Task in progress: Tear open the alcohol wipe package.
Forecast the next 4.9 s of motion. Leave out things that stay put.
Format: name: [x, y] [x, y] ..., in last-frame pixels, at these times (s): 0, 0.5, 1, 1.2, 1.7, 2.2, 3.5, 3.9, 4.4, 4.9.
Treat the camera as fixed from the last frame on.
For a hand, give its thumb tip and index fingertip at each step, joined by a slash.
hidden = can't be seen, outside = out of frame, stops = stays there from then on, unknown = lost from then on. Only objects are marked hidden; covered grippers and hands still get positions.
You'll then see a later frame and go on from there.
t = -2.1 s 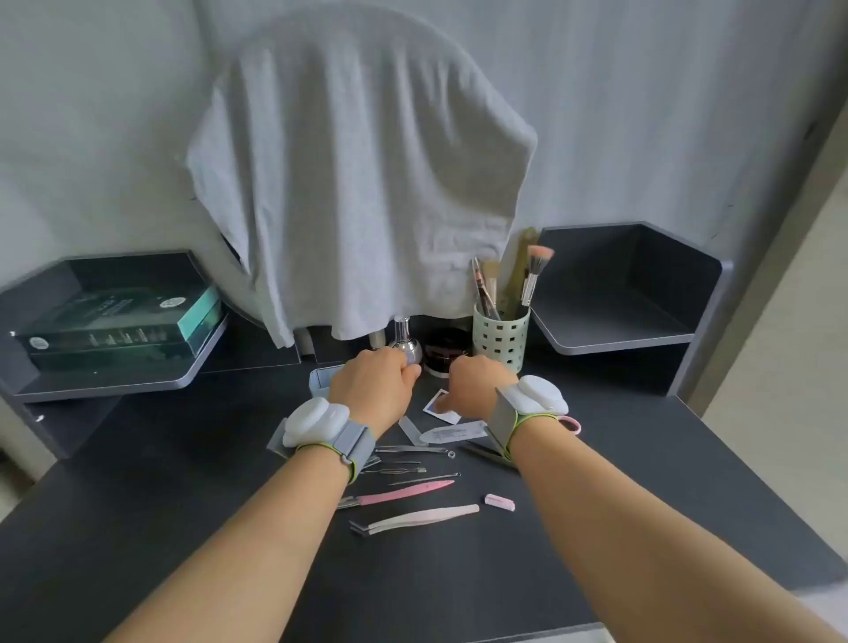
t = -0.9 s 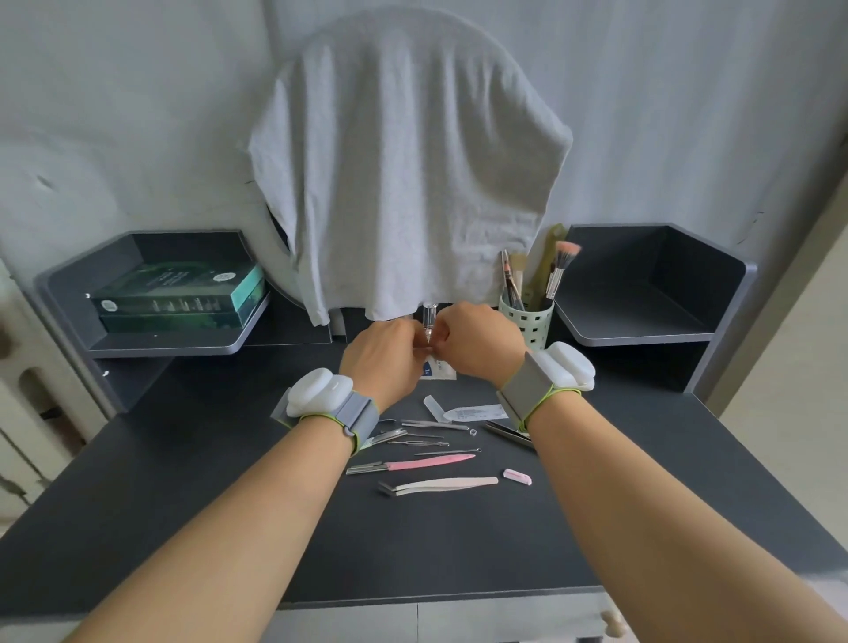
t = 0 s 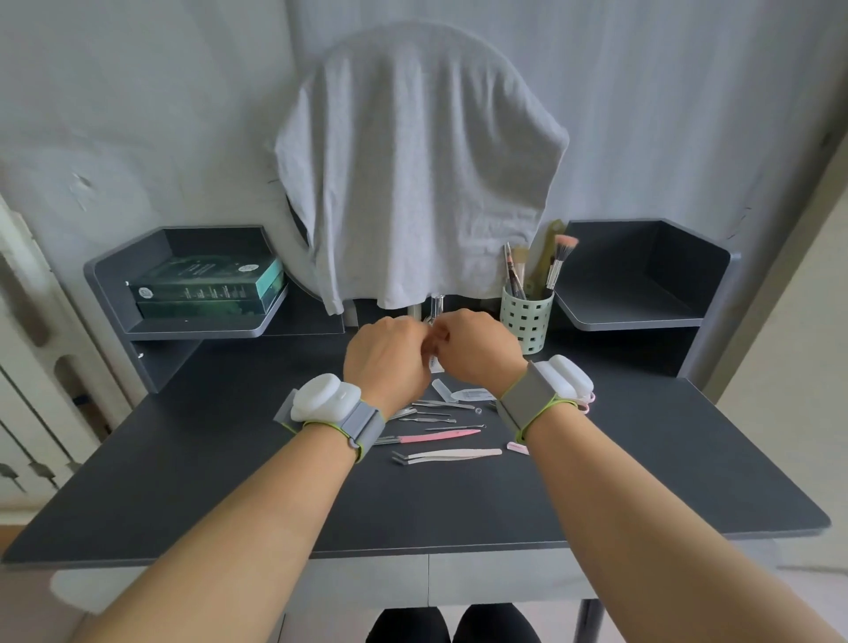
white and blue alcohol wipe packet: [435, 361] [439, 354] [425, 346] [423, 341] [436, 355] [427, 355] [421, 350] [418, 356] [371, 370] [252, 420]
white alcohol wipe: hidden hidden hidden hidden hidden hidden hidden [419, 320] [376, 335] [243, 380]
left hand: [420, 345]/[424, 355] [420, 346]/[427, 353] [397, 334]/[408, 345] [397, 330]/[408, 341] [424, 347]/[425, 353] [414, 338]/[412, 340] [414, 335]/[406, 340] [403, 343]/[399, 349] [355, 354]/[352, 366] [232, 400]/[228, 414]
right hand: [440, 343]/[430, 347] [445, 333]/[441, 342] [466, 337]/[458, 343] [454, 333]/[441, 332] [446, 326]/[434, 322] [435, 327]/[419, 332] [429, 324]/[424, 323] [435, 305]/[431, 303] [390, 319]/[385, 317] [258, 354]/[255, 354]

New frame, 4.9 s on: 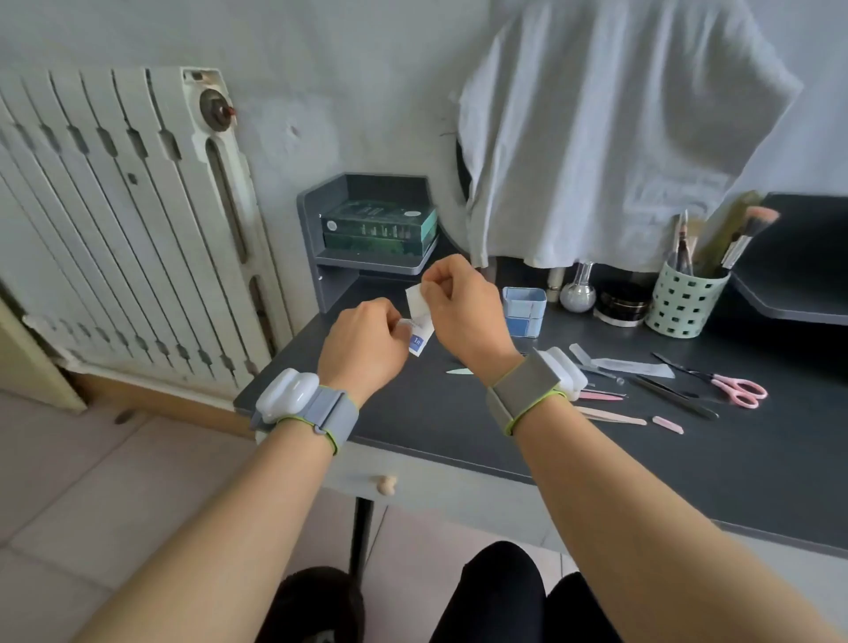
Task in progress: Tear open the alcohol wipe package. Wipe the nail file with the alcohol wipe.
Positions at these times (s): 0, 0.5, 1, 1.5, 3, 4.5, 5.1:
white and blue alcohol wipe packet: [417, 339] [357, 394] [299, 470] [309, 524] hidden hidden hidden
white alcohol wipe: [417, 302] [328, 342] [256, 412] hidden hidden [302, 346] [464, 265]
left hand: [404, 319]/[399, 330] [339, 371]/[324, 398] [289, 462]/[279, 483] [291, 526]/[292, 534] [304, 576]/[302, 586] [347, 403]/[340, 426] [468, 305]/[471, 321]
right hand: [434, 282]/[429, 282] [342, 321]/[338, 319] [276, 390]/[264, 387] [251, 427]/[230, 422] [274, 406]/[260, 405] [329, 323]/[317, 324] [493, 255]/[482, 245]

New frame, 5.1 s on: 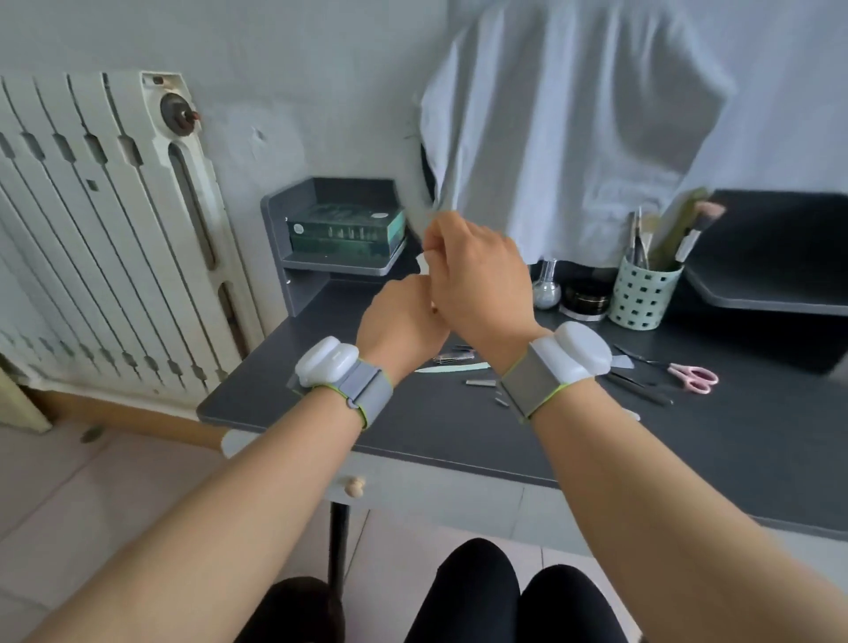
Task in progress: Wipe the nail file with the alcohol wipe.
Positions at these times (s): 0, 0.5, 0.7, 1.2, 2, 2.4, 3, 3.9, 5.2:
white alcohol wipe: [423, 262] [532, 255] [552, 264] [557, 281] [567, 305] [554, 320] [556, 323] [560, 331] [578, 333]
pale pink curved tweezers: [551, 405] [551, 405] [551, 405] [551, 405] [551, 405] [551, 405] [551, 405] [551, 405] [588, 404]
left hand: [429, 302]/[432, 318] [512, 271]/[519, 266] [545, 273]/[549, 261] [548, 269]/[554, 274] [561, 298]/[564, 303] [557, 298]/[547, 318] [551, 307]/[547, 313] [549, 323]/[555, 340] [578, 399]/[575, 403]
right hand: [450, 253]/[439, 242] [557, 236]/[549, 229] [570, 252]/[569, 241] [580, 272]/[572, 267] [583, 301]/[576, 305] [563, 315]/[561, 308] [575, 314]/[566, 324] [571, 315]/[564, 318] [601, 320]/[590, 320]

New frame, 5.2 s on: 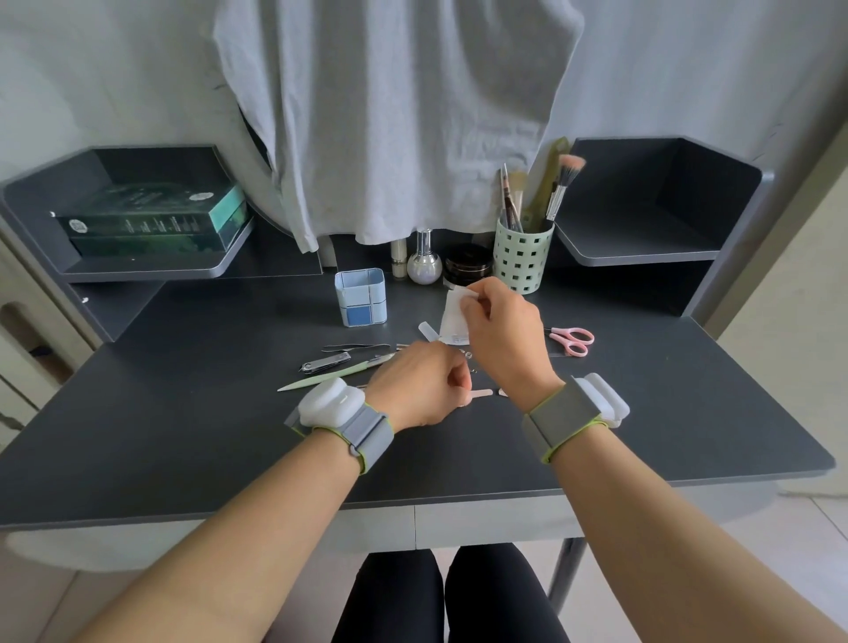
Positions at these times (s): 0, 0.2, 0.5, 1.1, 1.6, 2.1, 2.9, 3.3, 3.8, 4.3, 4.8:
white alcohol wipe: [456, 316] [468, 303] [476, 300] [462, 312] [456, 320] [446, 307] [440, 292] [431, 300] [439, 283] [449, 274] [449, 282]
pale pink curved tweezers: [473, 394] [466, 367] [440, 324] [415, 304] [422, 293] [412, 314] [423, 314] [417, 325] [419, 317] [420, 314] [403, 290]
left hand: [463, 388]/[460, 394] [458, 366]/[457, 370] [437, 322]/[445, 323] [405, 270]/[408, 269] [408, 285]/[415, 279] [411, 319]/[420, 300] [411, 335]/[430, 310] [421, 330]/[427, 317] [412, 330]/[423, 321] [400, 330]/[417, 322] [393, 317]/[402, 306]
right hand: [476, 299]/[466, 299] [488, 292]/[479, 292] [499, 286]/[492, 291] [486, 306]/[476, 309] [472, 328]/[454, 338] [458, 309]/[444, 312] [448, 299]/[435, 290] [431, 294]/[429, 301] [443, 276]/[437, 285] [452, 269]/[446, 279] [450, 276]/[449, 283]

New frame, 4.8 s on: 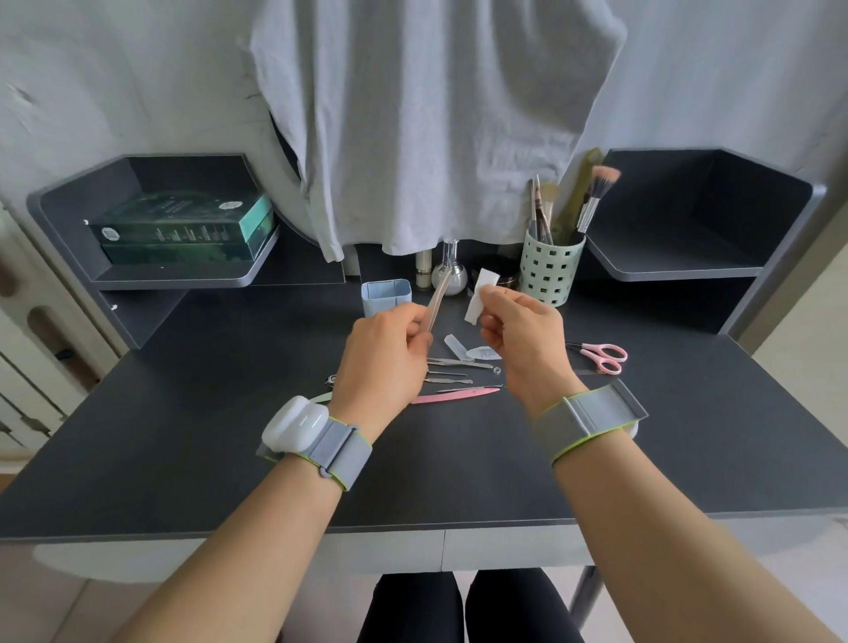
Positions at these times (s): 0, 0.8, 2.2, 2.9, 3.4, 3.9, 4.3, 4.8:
white alcohol wipe: [481, 296] [451, 301] [466, 280] [446, 273] [425, 265] [425, 264] [424, 269] [421, 271]
pale pink curved tweezers: [435, 304] [453, 290] [433, 308] [392, 270] [367, 256] [376, 279] hidden hidden
left hand: [422, 331]/[431, 319] [442, 320]/[450, 311] [409, 324]/[423, 313] [366, 280]/[381, 266] [341, 255]/[356, 254] [355, 271]/[374, 269] [367, 279]/[384, 278] [366, 278]/[378, 268]
right hand: [481, 290]/[481, 297] [453, 291]/[446, 299] [469, 279]/[461, 287] [451, 268]/[441, 279] [431, 257]/[421, 268] [431, 258]/[422, 264] [428, 262]/[421, 268] [425, 265]/[418, 271]

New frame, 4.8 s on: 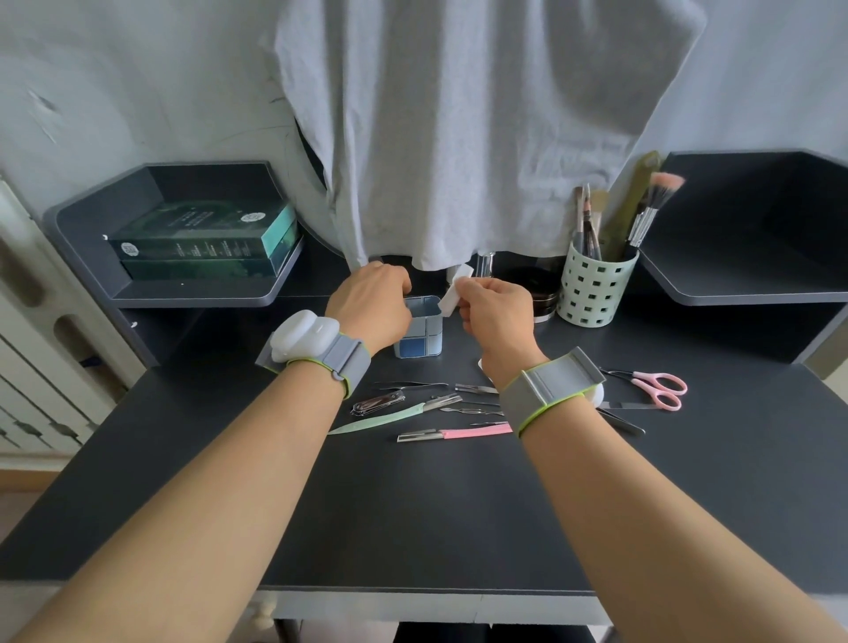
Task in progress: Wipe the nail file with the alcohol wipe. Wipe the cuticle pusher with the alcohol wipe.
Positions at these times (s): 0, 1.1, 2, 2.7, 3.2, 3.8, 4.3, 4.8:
white alcohol wipe: [454, 289] [479, 299] [478, 309] [484, 311] [489, 327] [466, 326] [486, 323] [491, 319]
thin metal cuticle pusher: [412, 384] [412, 384] [436, 389] [461, 323] [452, 347] [464, 347] [478, 345] [480, 354]
left hand: [394, 296]/[407, 284] [435, 325]/[446, 331] [427, 371]/[438, 384] [446, 315]/[451, 324] [453, 299]/[454, 306] [466, 297]/[475, 308] [454, 321]/[474, 332] [465, 340]/[469, 357]
right hand: [458, 282]/[451, 289] [482, 292]/[473, 304] [482, 303]/[475, 313] [488, 305]/[480, 314] [497, 317]/[487, 326] [464, 321]/[461, 332] [498, 308]/[486, 322] [503, 306]/[492, 324]

